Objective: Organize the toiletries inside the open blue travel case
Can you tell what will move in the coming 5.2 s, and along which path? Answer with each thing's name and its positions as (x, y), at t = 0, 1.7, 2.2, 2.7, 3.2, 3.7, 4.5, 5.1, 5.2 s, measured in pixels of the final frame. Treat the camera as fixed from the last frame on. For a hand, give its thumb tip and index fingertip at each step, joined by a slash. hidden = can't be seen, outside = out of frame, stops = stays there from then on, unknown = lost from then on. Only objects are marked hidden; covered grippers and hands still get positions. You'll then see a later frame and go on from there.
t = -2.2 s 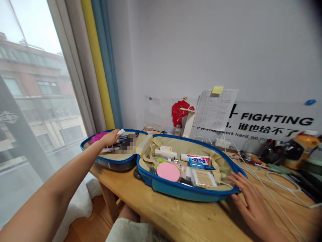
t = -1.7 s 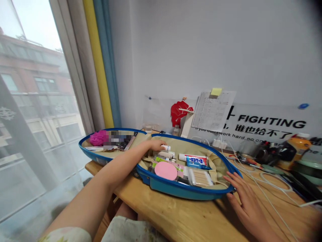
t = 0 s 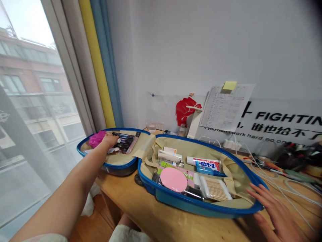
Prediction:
white tissue packet: (112, 150) (112, 150) (129, 147) (150, 144) (178, 140) (194, 161) (205, 168) stops
left hand: (116, 141)/(117, 140) (120, 138)/(127, 134) unknown

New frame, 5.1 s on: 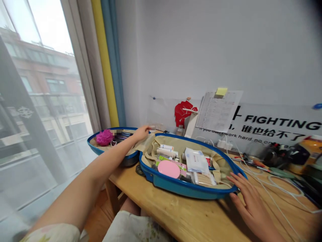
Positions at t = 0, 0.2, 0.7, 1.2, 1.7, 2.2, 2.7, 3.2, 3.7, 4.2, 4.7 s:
small clear vial: hidden hidden hidden hidden (125, 146) (142, 140) (173, 146) (183, 157) (181, 156) (179, 155) (178, 155)
left hand: (149, 130)/(152, 129) (133, 134)/(135, 133) (117, 151)/(123, 148) (126, 151)/(123, 151) (127, 152)/(124, 151) (147, 137)/(143, 139) (182, 141)/(179, 143) (179, 156)/(183, 158) (177, 158)/(184, 154) (183, 151)/(182, 152) (181, 163)/(182, 162)

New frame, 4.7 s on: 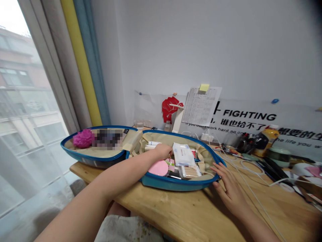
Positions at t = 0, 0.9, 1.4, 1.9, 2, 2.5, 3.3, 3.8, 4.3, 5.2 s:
magenta bath pouf: (84, 138) (84, 138) (84, 138) (84, 138) (84, 138) (84, 138) (84, 138) (86, 136) (89, 135) (205, 155)
left hand: (169, 158)/(170, 157) (169, 142)/(169, 135) (166, 143)/(168, 138) (169, 147)/(169, 147) (169, 150)/(171, 150) (169, 157)/(171, 158) (114, 130)/(112, 124) unknown

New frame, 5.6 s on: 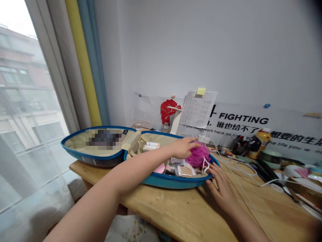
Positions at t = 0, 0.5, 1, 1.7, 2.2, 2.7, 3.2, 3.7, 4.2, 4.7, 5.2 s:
blue travel case: (150, 159) (150, 159) (150, 159) (150, 159) (150, 159) (150, 159) (150, 159) (150, 159) (147, 157) (154, 156) (157, 155)
pack of dark toothbrushes: (106, 139) (106, 139) (110, 136) (114, 133) (144, 137) (156, 152) (156, 155) stops
left hand: (189, 151)/(198, 145) (171, 136)/(180, 130) unknown
right hand: (207, 180)/(204, 168) (207, 179)/(204, 168) (207, 180)/(204, 168) (207, 180)/(204, 168) (207, 179)/(204, 168) (207, 179)/(204, 168) (207, 179)/(204, 168) (204, 178)/(203, 165) (167, 178)/(163, 170) (193, 174)/(188, 168) (204, 169)/(198, 163)

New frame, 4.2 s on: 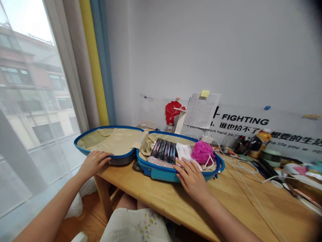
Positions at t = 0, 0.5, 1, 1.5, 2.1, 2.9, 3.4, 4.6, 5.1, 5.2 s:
blue travel case: (156, 155) (163, 154) (166, 153) (164, 152) stops
white tissue packet: (184, 151) (184, 151) (184, 151) (184, 151) (184, 151) (184, 151) (184, 151) (184, 151) (185, 143) (186, 143)
pack of dark toothbrushes: (163, 153) (163, 153) (163, 153) (176, 147) (174, 146) (170, 146) (134, 125) (110, 142) (106, 141) (106, 141)
left hand: (111, 158)/(113, 155) (129, 165)/(131, 162) (140, 168)/(143, 164) (119, 168)/(125, 162) (114, 170)/(117, 159) stops
right hand: (178, 173)/(173, 166) (201, 170)/(195, 165) (210, 165)/(204, 161) (175, 152)/(182, 149) unknown

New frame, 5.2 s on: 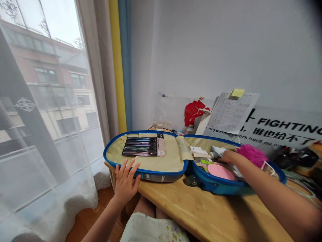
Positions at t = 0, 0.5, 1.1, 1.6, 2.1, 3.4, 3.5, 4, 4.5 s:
white tissue packet: (218, 151) (214, 141) (130, 156) (129, 160) (136, 159) stops
magenta bath pouf: (253, 155) (253, 155) (253, 155) (253, 155) (253, 155) (197, 123) (176, 125) (121, 145) (118, 149)
right hand: (213, 151)/(215, 148) (215, 144)/(218, 144) (145, 156)/(142, 155) (136, 165)/(133, 165) (144, 154)/(139, 148) (200, 126)/(202, 117) (182, 127)/(183, 120) (123, 144)/(126, 137) (120, 146)/(123, 146)

